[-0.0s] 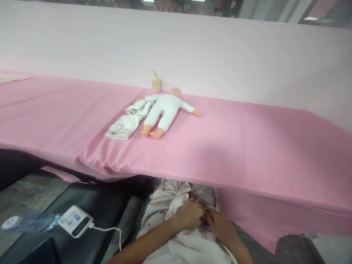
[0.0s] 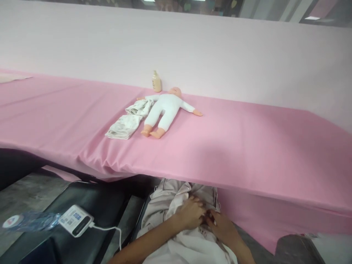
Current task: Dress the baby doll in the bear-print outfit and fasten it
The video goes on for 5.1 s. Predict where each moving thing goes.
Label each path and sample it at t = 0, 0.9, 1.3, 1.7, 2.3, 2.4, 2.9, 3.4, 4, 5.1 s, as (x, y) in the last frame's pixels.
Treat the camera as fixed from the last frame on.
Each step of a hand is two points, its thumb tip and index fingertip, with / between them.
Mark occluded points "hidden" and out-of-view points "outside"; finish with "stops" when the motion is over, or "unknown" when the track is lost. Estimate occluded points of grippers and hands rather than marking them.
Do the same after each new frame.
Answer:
white bear-print baby shirt: (195, 246) (196, 234) (210, 210) (196, 178) (196, 177) (195, 176) (193, 182) (217, 234) (208, 204) (192, 189)
left hand: (205, 219)/(203, 216) (201, 197)/(201, 199) (186, 181)/(183, 182) (166, 146)/(164, 146) (161, 152)/(171, 151) (163, 152)/(172, 149) (167, 165)/(177, 163) outside/(137, 256) (187, 182)/(179, 189) (184, 161)/(186, 155)
right hand: (208, 217)/(207, 219) (208, 209)/(199, 215) (217, 193)/(226, 200) (231, 159)/(233, 160) (223, 164)/(224, 164) (226, 166)/(216, 170) (234, 179)/(222, 178) outside (234, 177)/(225, 185) (214, 164)/(219, 170)

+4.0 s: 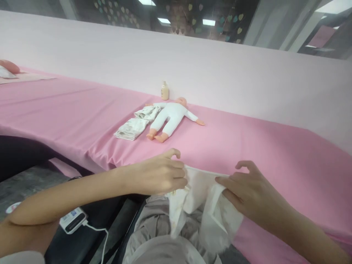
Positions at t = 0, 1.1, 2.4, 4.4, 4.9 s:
white bear-print baby shirt: (203, 202) (190, 189) (184, 203) (178, 228) (183, 257)
left hand: (186, 181)/(178, 188) (185, 163)/(187, 159) (186, 190)/(184, 189) (177, 204)/(182, 196) outside/(199, 259)
right hand: (228, 181)/(221, 188) (211, 167)/(215, 174) (191, 202)/(206, 188) unknown

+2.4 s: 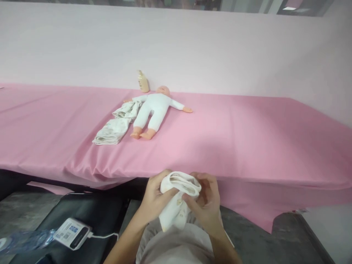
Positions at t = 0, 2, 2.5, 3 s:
white bear-print baby shirt: (178, 198) (177, 224) (189, 244) (145, 220)
left hand: (179, 184)/(177, 183) (172, 200)/(177, 191) outside/(204, 241) (153, 204)/(165, 181)

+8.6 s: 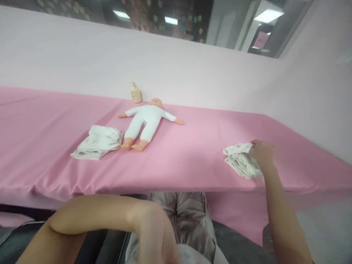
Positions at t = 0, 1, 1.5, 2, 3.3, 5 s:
white bear-print baby shirt: hidden (185, 109) (190, 99) (185, 105) (186, 112) (188, 107)
white green-print baby garment: (242, 160) (219, 123) stops
left hand: (118, 206)/(121, 193) (180, 101)/(171, 90) (168, 89)/(170, 84) (167, 87)/(166, 89) (183, 98)/(182, 97) (176, 94)/(176, 93)
right hand: (254, 146)/(249, 145) (189, 87)/(189, 92) (204, 85)/(208, 93) (208, 93)/(207, 89) (189, 96)/(183, 91) (212, 90)/(209, 85)

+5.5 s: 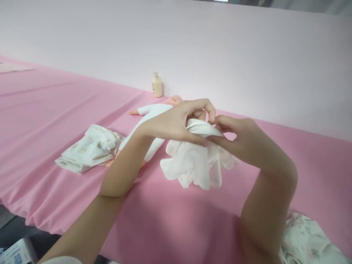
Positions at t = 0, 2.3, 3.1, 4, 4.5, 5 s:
white bear-print baby shirt: (195, 155) (210, 152) (216, 146) (220, 138) hidden (223, 219)
left hand: (209, 143)/(211, 125) (176, 111)/(182, 107) (178, 102)/(181, 102) (177, 100)/(179, 101) (180, 94)/(179, 104) (178, 137)/(174, 146)
right hand: (209, 135)/(212, 139) (287, 135)/(292, 131) (270, 129)/(269, 127) (293, 127)/(302, 126) unknown

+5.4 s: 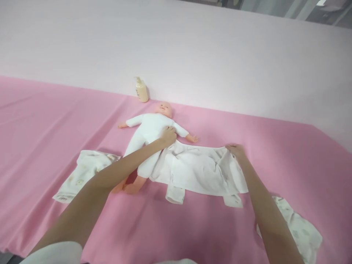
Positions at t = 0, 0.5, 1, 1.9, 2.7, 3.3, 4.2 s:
baby doll with white body: (150, 132) (148, 133) (145, 132) (200, 164) (200, 159) (201, 159) (201, 163)
white bear-print baby shirt: (199, 170) (203, 165) (203, 165) (203, 165) (203, 165) (177, 166) (175, 163)
left hand: (175, 138)/(174, 139) (167, 126)/(164, 122) (141, 118)/(133, 119) (203, 168)/(199, 148) (195, 163)/(190, 150) (177, 146)/(177, 141) (184, 144)/(190, 137)
right hand: (226, 147)/(225, 147) (196, 136)/(196, 135) (149, 130)/(152, 128) (219, 160)/(218, 151) (178, 147)/(177, 140) (183, 138)/(180, 130) (175, 145)/(172, 143)

